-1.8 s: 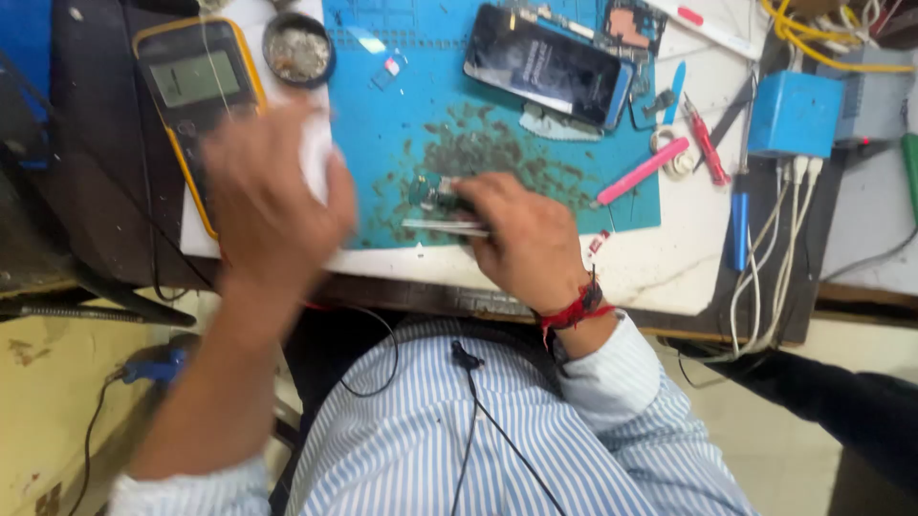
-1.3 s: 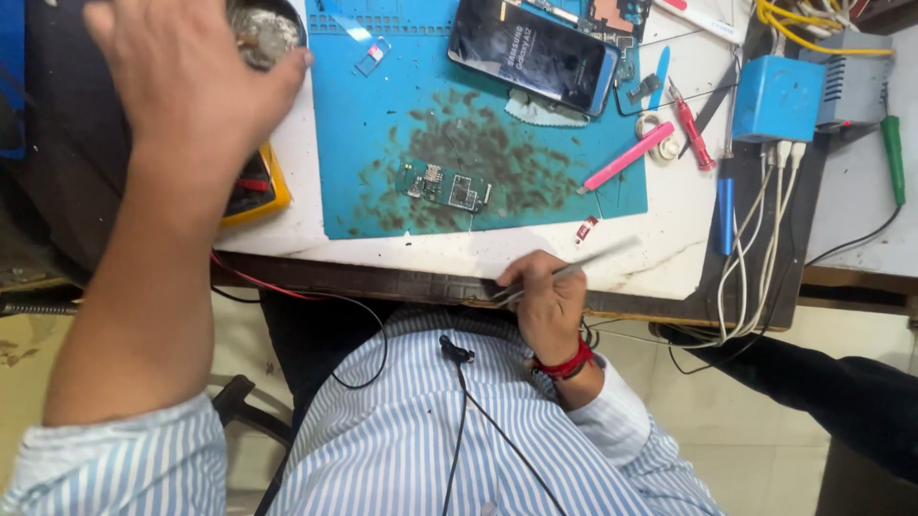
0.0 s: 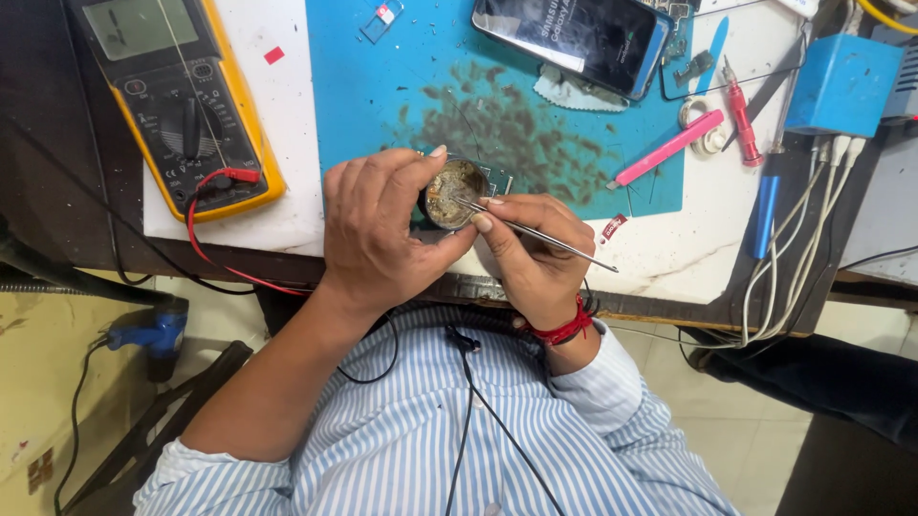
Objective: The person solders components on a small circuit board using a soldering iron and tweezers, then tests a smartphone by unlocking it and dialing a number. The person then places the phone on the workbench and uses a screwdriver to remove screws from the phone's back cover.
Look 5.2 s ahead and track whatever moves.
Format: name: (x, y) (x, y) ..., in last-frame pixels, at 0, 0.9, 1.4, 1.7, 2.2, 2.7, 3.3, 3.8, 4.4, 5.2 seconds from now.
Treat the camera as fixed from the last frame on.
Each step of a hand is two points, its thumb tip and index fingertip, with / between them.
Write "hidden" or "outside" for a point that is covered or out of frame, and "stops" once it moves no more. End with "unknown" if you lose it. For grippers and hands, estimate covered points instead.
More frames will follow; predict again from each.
small green circuit board: (491, 181) (491, 181) (491, 181) (472, 181) (476, 178) (475, 175) (493, 193) (459, 195) (490, 166) (495, 170)
metal tweezers: (536, 234) (599, 214) (551, 228) (542, 227) (536, 226) (557, 221) (564, 239) (478, 183) (572, 226) (574, 233)
round metal flux tin: (453, 193) (374, 91) (356, 101) stops
left hand: (474, 219)/(438, 152) (426, 137)/(359, 43) (457, 215)/(436, 167) (467, 210)/(442, 173) (468, 210)/(443, 173) (468, 208)/(440, 169) (473, 239)/(454, 207) (418, 237)/(422, 205) (466, 197)/(459, 144) (476, 199)/(487, 180)
right hand: (481, 219)/(492, 202) (570, 208)/(577, 191) (517, 208)/(519, 188) (505, 209)/(512, 189) (502, 209)/(505, 191) (519, 202)/(523, 188) (530, 209)/(532, 182) (480, 217)/(470, 179) (548, 219)/(561, 186) (543, 215)/(547, 199)

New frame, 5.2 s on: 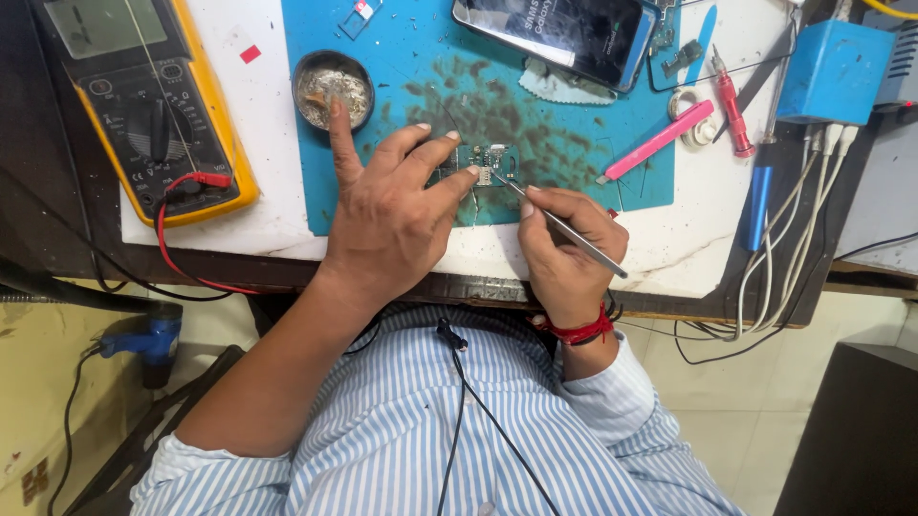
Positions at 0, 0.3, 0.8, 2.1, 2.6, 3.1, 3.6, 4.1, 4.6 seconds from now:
small green circuit board: (478, 163) (478, 162) (463, 159) (444, 159) (436, 173) (436, 173) (436, 173) (436, 173) (452, 157)
metal tweezers: (561, 225) (562, 228) (566, 211) (535, 224) (475, 261) (85, 432) (99, 501) (375, 159) (393, 157)
dark-handled soldering iron: hidden hidden hidden hidden hidden hidden (234, 4) (575, 254) (551, 258)
left hand: (460, 194)/(471, 174) (458, 194)/(472, 175) (435, 184)/(455, 170) (432, 201)/(447, 171) (418, 250)/(437, 220) (225, 356)/(194, 335) (146, 479)/(97, 450) (432, 166)/(409, 152) (442, 160)/(423, 154)
right hand: (529, 208)/(532, 192) (530, 207)/(533, 193) (542, 207)/(550, 180) (505, 203)/(508, 188) (468, 280)/(483, 243) unknown

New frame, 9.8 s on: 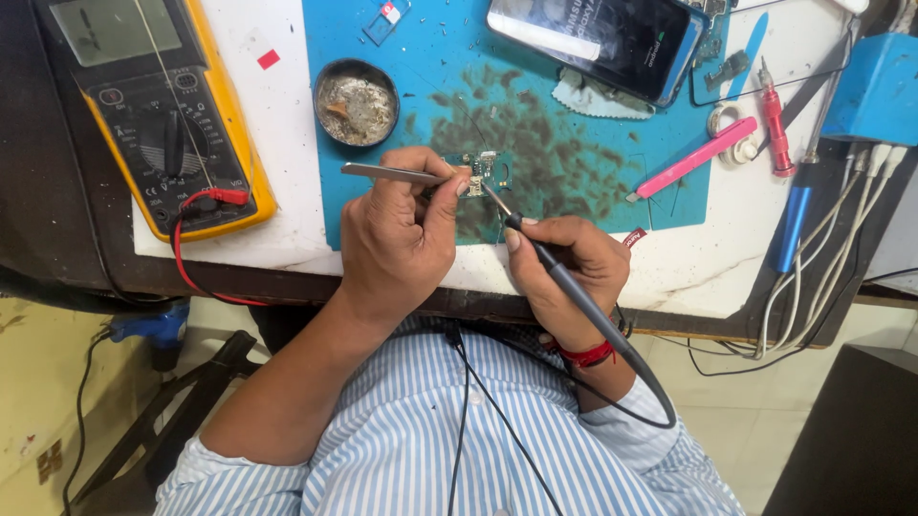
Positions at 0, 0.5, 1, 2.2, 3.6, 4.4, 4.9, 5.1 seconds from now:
metal tweezers: (407, 175) (405, 174) (404, 173) (405, 169) (409, 169) (395, 186) (310, 202) (317, 209)
dark-handled soldering iron: (558, 269) (557, 268) (557, 270) (562, 269) (561, 270) (527, 261) (508, 246) (526, 240)
left hand: (462, 175)/(444, 169) (461, 175)/(442, 167) (462, 174)/(440, 167) (462, 171)/(440, 164) (463, 170)/(444, 163) (449, 207)/(436, 180) (387, 197)/(360, 172) (396, 201)/(381, 163)
right hand: (514, 235)/(527, 225) (515, 235)/(527, 225) (514, 234)/(527, 226) (517, 233)/(527, 225) (516, 229)/(527, 219) (511, 227)/(514, 200) (479, 221)/(501, 173) (522, 221)/(504, 178)

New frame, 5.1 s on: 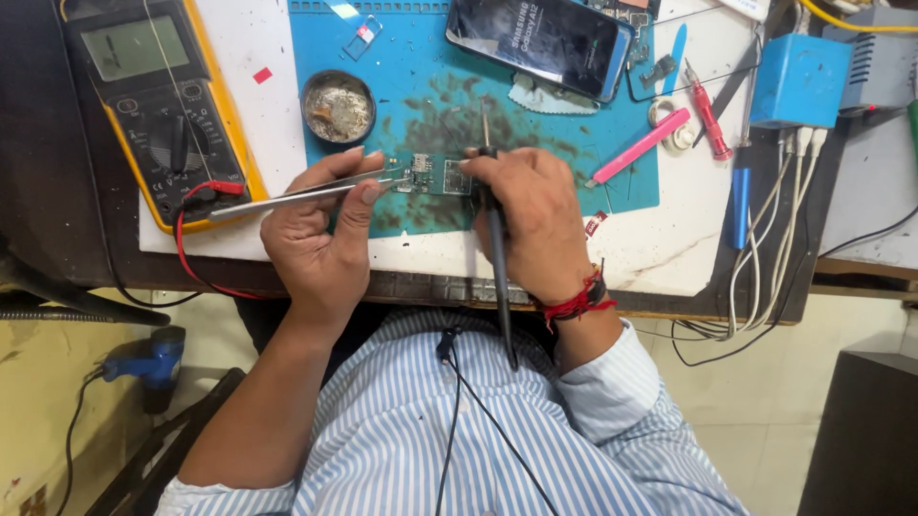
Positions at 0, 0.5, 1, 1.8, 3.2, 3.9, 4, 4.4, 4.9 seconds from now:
small green circuit board: (435, 173) (443, 172) (443, 169) (447, 160) (456, 160) stops
metal tweezers: (306, 195) (333, 182) (341, 183) (335, 188) (381, 197) stops
dark-handled soldering iron: (495, 222) (505, 216) (500, 212) (503, 201) (520, 263) stops
left hand: (376, 187)/(362, 155) (398, 177)/(388, 157) (399, 172)/(391, 163) (394, 175)/(385, 165) (429, 187)/(420, 174) stops
right hand: (491, 208)/(470, 165) (486, 195)/(479, 165) (474, 192)/(475, 153) (480, 179)/(473, 153) (480, 229)/(494, 218) stops

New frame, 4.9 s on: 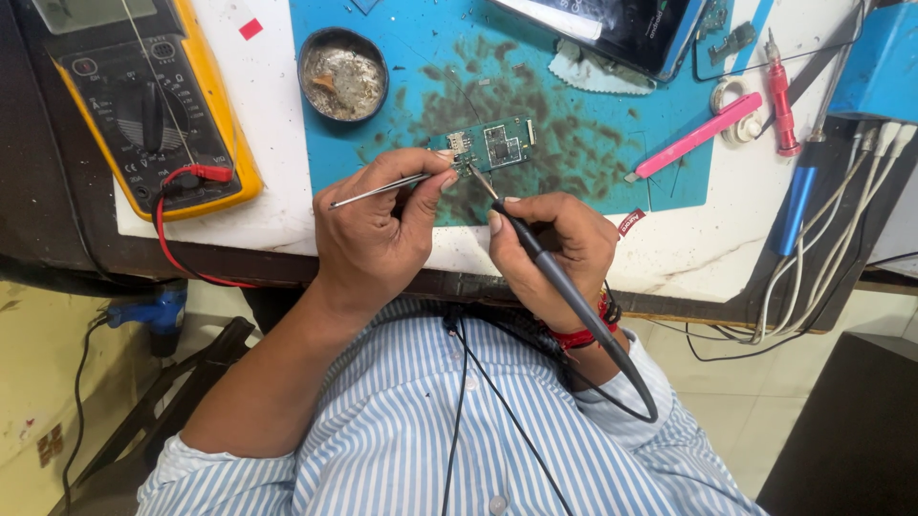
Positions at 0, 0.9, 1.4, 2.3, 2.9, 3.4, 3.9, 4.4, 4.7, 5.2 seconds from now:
small green circuit board: (480, 148) (479, 147) (479, 147) (479, 147) (479, 147) (476, 154) (473, 146) (484, 111) (484, 121) (459, 132)
metal tweezers: (392, 186) (370, 173) (375, 173) (375, 172) (339, 177) (429, 245) (360, 185) (356, 188) (334, 166) (341, 169)
dark-handled soldering iron: (541, 258) (535, 259) (533, 258) (527, 258) (557, 244) (525, 230) (527, 206) (517, 222) (566, 254) (511, 165)
left hand: (450, 174)/(437, 162) (431, 162)/(419, 150) (434, 162)/(421, 150) (435, 160)/(422, 148) (417, 164)/(402, 148) (455, 190)/(445, 180) (423, 171)/(409, 154) (421, 174)/(406, 156) (401, 161)/(386, 142) (410, 161)/(398, 141)
right hand: (498, 216)/(511, 203) (489, 220)/(505, 207) (487, 222)/(501, 207) (479, 227)/(492, 207) (509, 198)/(519, 172) (498, 190)/(540, 134) (515, 175)/(509, 116) (487, 193)/(507, 148) (523, 199)/(516, 153) (473, 152)/(484, 91)

